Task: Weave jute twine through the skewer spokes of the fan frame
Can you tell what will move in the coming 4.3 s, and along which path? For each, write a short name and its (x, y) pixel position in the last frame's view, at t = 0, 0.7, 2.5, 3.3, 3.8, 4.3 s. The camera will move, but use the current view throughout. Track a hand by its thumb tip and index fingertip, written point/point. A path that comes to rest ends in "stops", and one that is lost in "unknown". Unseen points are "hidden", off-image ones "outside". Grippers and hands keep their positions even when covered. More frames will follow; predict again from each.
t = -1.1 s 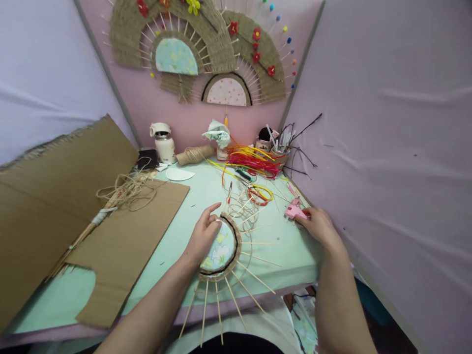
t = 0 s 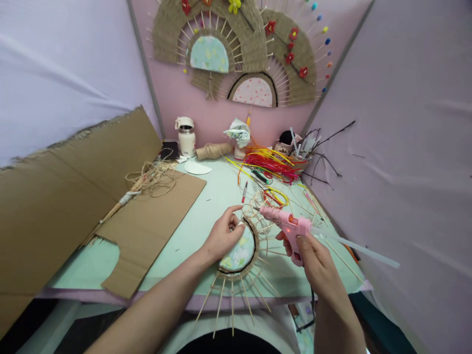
pink hot glue gun: (291, 229) (282, 229) hidden (314, 230) stops
right hand: (296, 234)/(281, 237) (289, 234)/(281, 246) unknown

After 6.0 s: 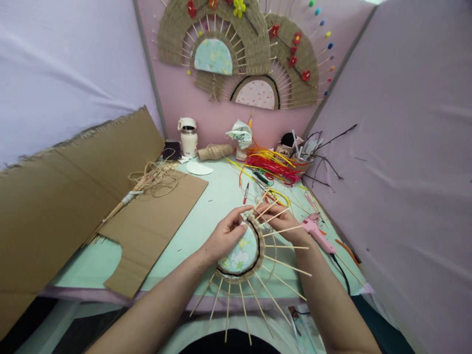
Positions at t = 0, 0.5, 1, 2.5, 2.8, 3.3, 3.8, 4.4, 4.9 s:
semicircular fan frame with skewer spokes: (243, 250) (242, 245) (240, 243) (237, 257) (236, 258) (236, 261) stops
loose length of jute twine: (257, 208) (256, 208) (256, 208) (250, 213) stops
left hand: (248, 225)/(253, 208) (245, 220)/(242, 203) (243, 218)/(238, 204) (244, 215)/(238, 204) (243, 217)/(238, 205) (241, 218)/(240, 207) (237, 209)/(240, 210) (241, 219)/(238, 222) (240, 221)/(237, 223)

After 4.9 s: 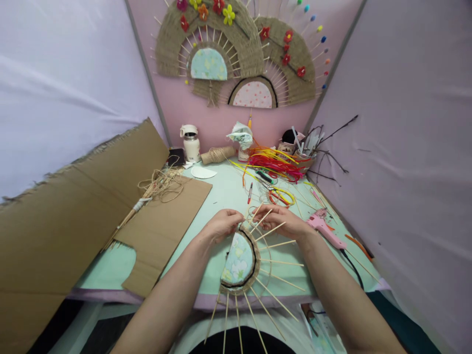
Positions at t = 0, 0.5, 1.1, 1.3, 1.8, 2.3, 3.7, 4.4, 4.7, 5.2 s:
semicircular fan frame with skewer spokes: (240, 261) (240, 261) (240, 261) (240, 261) (240, 261) (241, 261) (241, 261) (234, 258) (238, 254) (226, 234)
loose length of jute twine: (252, 213) (252, 213) (252, 214) (252, 214) (252, 213) (252, 215) (254, 215) (262, 209) (263, 208) (257, 210)
left hand: (244, 221)/(241, 223) (245, 220)/(243, 223) (244, 222)/(245, 217) (244, 221)/(246, 211) (244, 213)/(245, 212) (247, 209)/(246, 224) (249, 223)/(249, 226) (251, 232)/(253, 231) (251, 227)/(253, 222) (229, 203)/(234, 190)
right hand: (261, 218)/(255, 214) (261, 219)/(255, 214) (260, 219)/(255, 214) (260, 219)/(254, 214) (260, 218)/(254, 214) (261, 218)/(255, 214) (261, 218)/(256, 214) (269, 203)/(267, 202) (274, 200)/(271, 198) (264, 213)/(261, 205)

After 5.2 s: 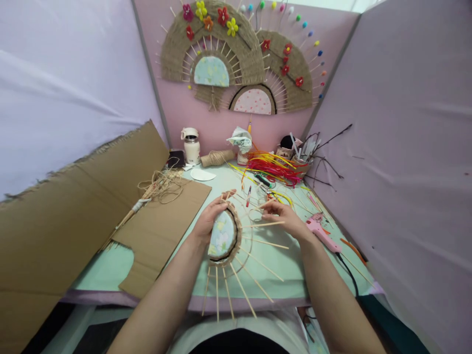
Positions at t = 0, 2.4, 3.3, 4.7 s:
semicircular fan frame with skewer spokes: (225, 236) hidden (240, 239) (246, 241)
loose length of jute twine: (256, 212) (222, 178) (229, 180) (229, 180)
right hand: (262, 216)/(260, 208) (231, 174)/(226, 170) (246, 199)/(243, 190) (248, 203)/(247, 204)

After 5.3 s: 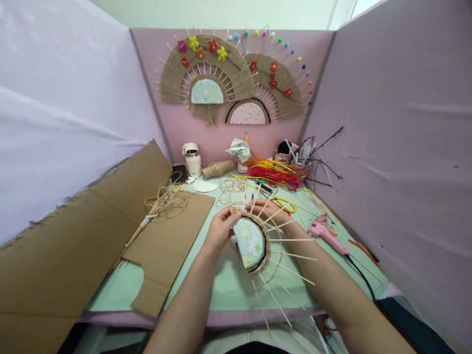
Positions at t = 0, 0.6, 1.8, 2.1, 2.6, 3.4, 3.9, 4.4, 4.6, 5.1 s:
pink hot glue gun: (327, 234) (327, 234) (338, 216) (288, 227) (273, 228) (273, 228) (273, 228) (274, 228) (273, 228) (319, 211)
left hand: (244, 213)/(244, 214) (242, 212)/(240, 216) (247, 218)/(244, 223) (248, 220)/(246, 223) (249, 221)/(249, 224) (249, 221)/(248, 226) (249, 221)/(248, 226) (249, 221)/(249, 225) (249, 222)/(247, 227) (246, 217)/(244, 222)
right hand: (249, 209)/(246, 210) (255, 196)/(253, 198) (336, 224)/(324, 221) (293, 233)/(284, 239) (279, 234)/(273, 243) (278, 235)/(275, 247) (279, 236)/(275, 247) (278, 235)/(274, 246) (277, 235)/(274, 246) (317, 214)/(317, 222)

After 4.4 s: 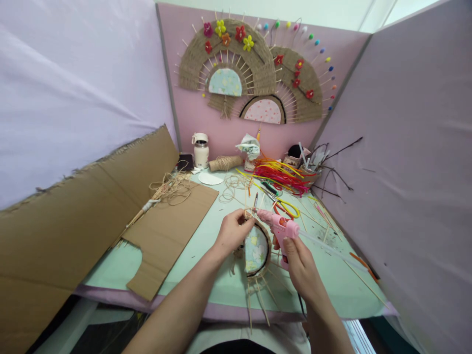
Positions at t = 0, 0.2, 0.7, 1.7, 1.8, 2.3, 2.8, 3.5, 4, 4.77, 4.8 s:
pink hot glue gun: (282, 229) (282, 229) (327, 219) (322, 234) stops
right hand: (284, 237)/(277, 248) (284, 237)/(278, 248) (324, 222)/(321, 230) (262, 209)/(263, 207) (262, 210)/(262, 208) (263, 214)/(263, 213) (263, 211)/(264, 207) (264, 214)/(262, 213) (265, 215)/(263, 213) (259, 218)/(258, 218) (259, 218)/(257, 218)

